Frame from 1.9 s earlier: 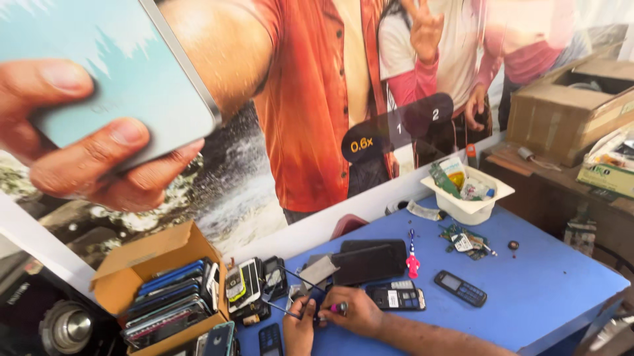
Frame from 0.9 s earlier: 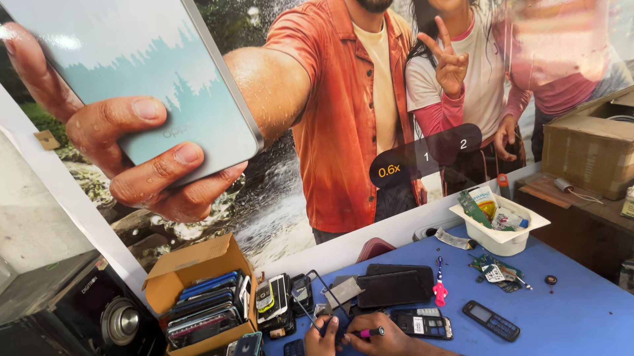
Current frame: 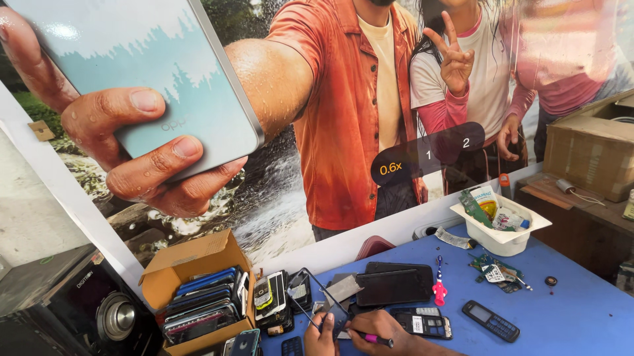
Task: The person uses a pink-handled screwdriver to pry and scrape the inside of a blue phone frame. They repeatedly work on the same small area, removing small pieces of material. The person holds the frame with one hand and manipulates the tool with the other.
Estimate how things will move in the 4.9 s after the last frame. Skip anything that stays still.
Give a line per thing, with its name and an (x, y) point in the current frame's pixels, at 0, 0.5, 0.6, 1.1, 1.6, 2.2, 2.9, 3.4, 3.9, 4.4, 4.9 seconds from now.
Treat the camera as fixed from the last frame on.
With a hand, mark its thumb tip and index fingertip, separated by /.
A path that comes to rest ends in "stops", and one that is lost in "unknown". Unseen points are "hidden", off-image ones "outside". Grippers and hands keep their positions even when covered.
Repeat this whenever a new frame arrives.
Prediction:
blue phone frame: (316, 298) (315, 303) (315, 303) (316, 299) (319, 294) (314, 283) (316, 271) (315, 272) (338, 269) (337, 273) (335, 272)
pink-handled screwdriver: (371, 337) (364, 347) (362, 351) (363, 346) (366, 340) (364, 320) (360, 311) (361, 308) (364, 309) (369, 312) (373, 318)
left hand: (332, 312)/(337, 315) (330, 311)/(331, 309) (330, 311)/(332, 307) (331, 310)/(336, 304) (324, 304)/(340, 302) (321, 288)/(337, 287) (320, 279)/(340, 277) (318, 276)/(339, 269) (332, 282)/(341, 276) stops
right hand: (351, 336)/(353, 333) (347, 344)/(355, 342) (343, 349)/(346, 344) (344, 344)/(351, 341) (347, 338)/(351, 336) (347, 318)/(350, 315) (342, 308)/(345, 305) (344, 303)/(347, 302) (346, 308)/(348, 307) (350, 310)/(352, 310) (351, 314)/(359, 315)

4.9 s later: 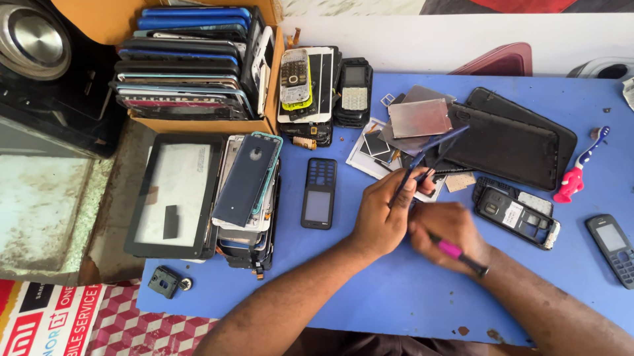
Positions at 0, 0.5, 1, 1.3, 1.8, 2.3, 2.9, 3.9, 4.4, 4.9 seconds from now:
blue phone frame: (426, 158) (429, 151) (386, 166) (378, 169) (372, 151) (372, 127) (383, 131) (401, 226) (384, 220) (373, 201)
pink-handled screwdriver: (448, 248) (450, 238) (443, 239) (437, 236) (437, 237) (487, 211) (484, 202) (478, 204) (461, 219) (486, 208)
left hand: (413, 181)/(427, 173) (411, 177)/(427, 169) (400, 171)/(425, 162) (399, 167)/(425, 155) (396, 161)/(415, 148) (376, 148)/(413, 147) (381, 159)/(414, 168) (411, 196)/(437, 177) (435, 193)/(437, 173) (404, 151)/(424, 152)
right hand: (413, 222)/(424, 229) (414, 218)/(421, 225) (414, 210)/(421, 215) (414, 208)/(426, 214) (416, 203)/(430, 205) (462, 177)/(458, 161) (457, 173)/(457, 151) (448, 180)/(447, 171) (434, 196)/(434, 177) (449, 182)/(440, 170)

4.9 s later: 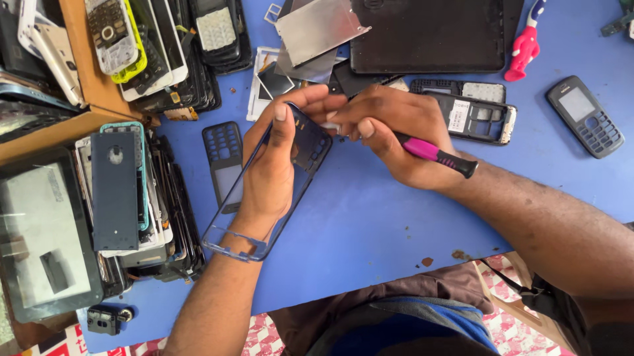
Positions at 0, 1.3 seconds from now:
pink-handled screwdriver: (412, 145) (381, 153)
left hand: (277, 106)/(324, 89) (255, 102)/(302, 96)
right hand: (360, 124)/(345, 110) (330, 149)/(336, 141)

